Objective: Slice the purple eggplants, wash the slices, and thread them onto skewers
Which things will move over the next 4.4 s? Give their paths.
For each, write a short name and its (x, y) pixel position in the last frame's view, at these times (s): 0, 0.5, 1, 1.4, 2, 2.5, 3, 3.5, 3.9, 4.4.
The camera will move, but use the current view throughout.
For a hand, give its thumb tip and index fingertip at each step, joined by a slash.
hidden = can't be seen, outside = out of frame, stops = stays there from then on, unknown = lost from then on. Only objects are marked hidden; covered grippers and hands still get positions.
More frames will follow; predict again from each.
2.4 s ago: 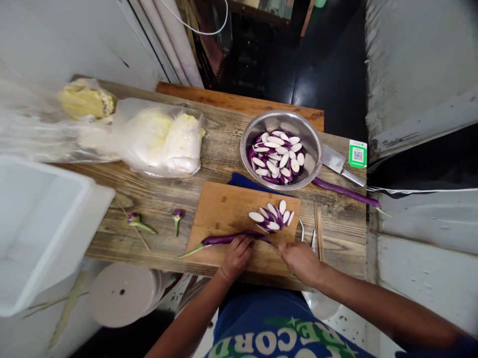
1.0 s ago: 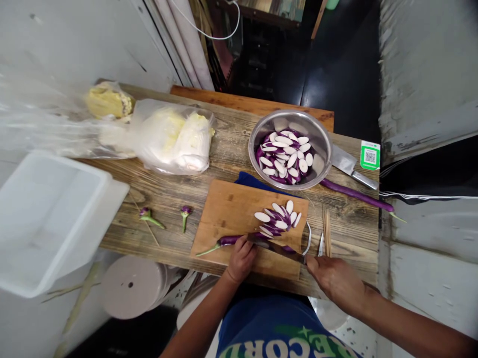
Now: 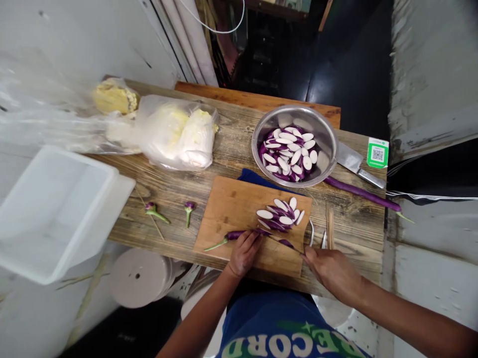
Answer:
dark cleaver with wooden handle: (284, 243) (279, 244) (269, 231) (277, 232) (277, 244) (272, 235) (272, 233) (277, 244) (273, 244) (261, 230)
left hand: (256, 247)/(265, 237) (256, 247)/(263, 243) (253, 248)/(263, 237) (251, 245)/(259, 237) (252, 247)/(260, 240) (252, 246)/(261, 238) (249, 248)/(258, 236) (252, 248)/(260, 241) (250, 250)/(257, 244) (250, 250)/(258, 239)
right hand: (311, 258)/(307, 258) (324, 265)/(311, 261) (294, 244)/(296, 246) (303, 247)/(305, 249) (317, 265)/(306, 262) (297, 249)/(298, 251) (297, 249)/(301, 253) (314, 263)/(304, 260) (316, 263)/(303, 262) (283, 244)/(287, 244)

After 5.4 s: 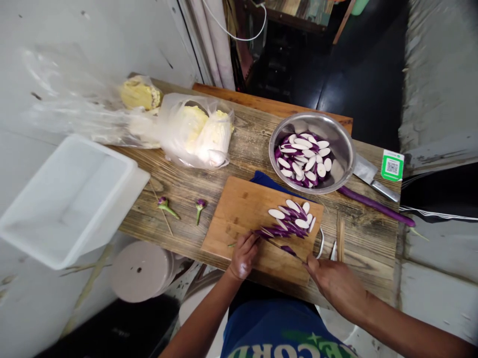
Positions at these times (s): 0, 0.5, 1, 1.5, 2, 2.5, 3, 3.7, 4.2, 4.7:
dark cleaver with wooden handle: (284, 250) (269, 238) (277, 237) (287, 248) (282, 247) (287, 224) (285, 238) (311, 267) (332, 225) (307, 233)
purple eggplant with green stem: (246, 238) (246, 238) (249, 238) (249, 238) (249, 239) (235, 237) (200, 204) (202, 210) stops
left hand: (257, 252)/(264, 241) (258, 250)/(266, 239) (252, 252)/(259, 239) (254, 255)/(261, 239) (253, 256)/(262, 241) (242, 244)/(246, 231) (207, 210)/(209, 204) (269, 233)/(274, 214) (299, 237)/(292, 213) (308, 234)/(306, 213)
right hand: (322, 270)/(312, 272) (295, 254)/(298, 256) (300, 255)/(306, 257) (312, 264)/(311, 267) (312, 263)/(309, 265) (310, 250)/(315, 250) (317, 259)/(316, 253) (351, 288)/(338, 279) (339, 243)/(334, 248) (306, 246)/(305, 248)

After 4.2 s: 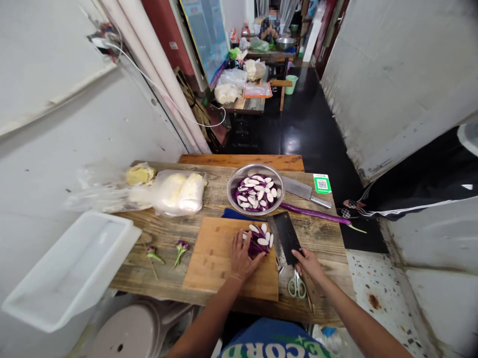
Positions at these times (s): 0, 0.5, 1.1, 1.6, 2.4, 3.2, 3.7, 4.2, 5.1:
dark cleaver with wooden handle: (288, 237) (271, 249) (265, 245) (268, 176) (338, 198) (370, 233) (394, 259) (288, 266) (291, 259)
long slender purple eggplant: (317, 214) (317, 214) (317, 214) (317, 214) (317, 214) (352, 213) (217, 248) (216, 257) (217, 251)
bunch of oval eggplant slices: (258, 240) (254, 238) (245, 221) (258, 184) (258, 188) hidden hidden hidden hidden
left hand: (262, 252)/(251, 232) (268, 248)/(261, 230) (259, 233)/(255, 216) (255, 186)/(253, 181) (272, 193)/(276, 191) (327, 216)/(336, 208) (228, 250)/(227, 241) (224, 251)/(220, 255) (231, 251)/(235, 243)
right hand: (293, 249)/(295, 257) (271, 260)/(273, 263) (264, 247)/(267, 253) (275, 189)/(275, 194) (341, 216)/(336, 224) unknown

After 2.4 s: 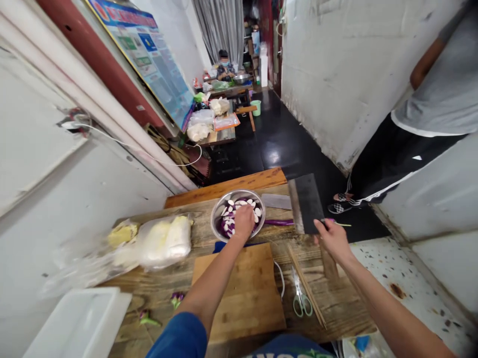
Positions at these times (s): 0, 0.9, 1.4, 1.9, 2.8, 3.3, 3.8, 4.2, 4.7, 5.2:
dark cleaver with wooden handle: (307, 204) (341, 229) (367, 248) (283, 285) (286, 276) (273, 278) (271, 280) (260, 286) (260, 283) (257, 282)
long slender purple eggplant: (288, 223) (331, 212) (202, 298) (208, 305) (209, 295) (206, 298) (206, 298) (207, 297) stops
left hand: (254, 215)/(257, 211) (307, 222)/(313, 212) (220, 287)/(218, 278) (221, 288)/(218, 294) (229, 287)/(231, 276) (236, 291)/(237, 276) (245, 290)/(250, 283) (245, 299)/(249, 291) stops

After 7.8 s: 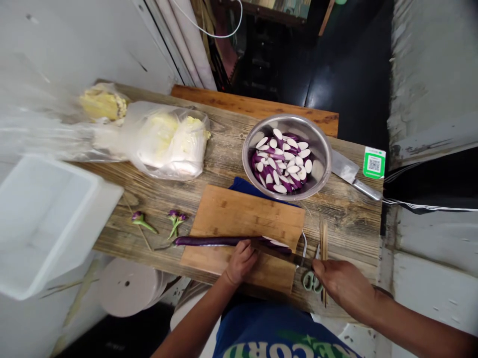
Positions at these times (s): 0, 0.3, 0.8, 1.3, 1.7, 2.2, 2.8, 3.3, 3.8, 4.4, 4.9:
dark cleaver with wooden handle: (278, 254) (268, 244) (274, 245) (271, 253) (257, 245) (269, 235) (276, 251) (274, 252) (258, 239) (277, 243) (275, 251)
long slender purple eggplant: (220, 241) (218, 241) (218, 240) (214, 241) (213, 241) (224, 236) (222, 239) (220, 238) (219, 238) (229, 241) (225, 243)
left hand: (255, 255)/(261, 254) (255, 255)/(264, 249) (250, 257)/(260, 249) (249, 258)/(258, 253) (249, 259)/(259, 251) (247, 248)/(252, 236) (248, 253)/(255, 244) (247, 252)/(253, 247) (246, 251)/(256, 243) (253, 249)/(261, 242) (251, 252)/(260, 247)
right hand: (328, 273)/(319, 276) (310, 262)/(304, 262) (310, 264)/(308, 268) (314, 275)/(306, 277) (293, 262)/(289, 263) (294, 252)/(299, 255) (314, 273)/(308, 275) (318, 278)/(307, 277) (288, 257)/(288, 259) (308, 263)/(307, 266) (321, 274)/(309, 273)

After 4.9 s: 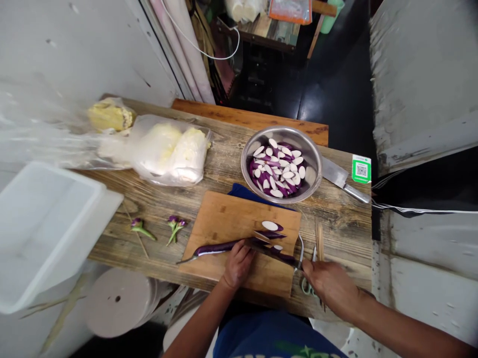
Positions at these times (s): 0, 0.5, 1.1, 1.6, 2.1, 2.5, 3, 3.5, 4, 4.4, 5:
dark cleaver with wooden handle: (273, 254) (259, 243) (271, 253) (272, 251) (263, 237) (269, 248) (270, 252) (258, 239) (267, 242) (272, 252) (268, 254)
long slender purple eggplant: (224, 248) (222, 249) (226, 249) (226, 248) (224, 249) (229, 247) (228, 247) (228, 244) stops
left hand: (250, 256)/(258, 251) (250, 255)/(259, 248) (249, 256)/(256, 251) (248, 258)/(256, 252) (241, 258)/(245, 245) (247, 255)/(255, 248) (246, 258)/(254, 252) (246, 257)/(255, 248) (242, 253)/(250, 243) (242, 257)/(251, 247) (243, 254)/(250, 249)
right hand: (317, 274)/(306, 274) (293, 259)/(288, 259) (309, 271)/(303, 271) (308, 269)/(303, 271) (285, 253)/(293, 257) (297, 265)/(298, 268) (305, 270)/(299, 271) (280, 253)/(287, 256) (291, 256)/(296, 259) (297, 267)/(298, 270) (303, 274)/(298, 273)

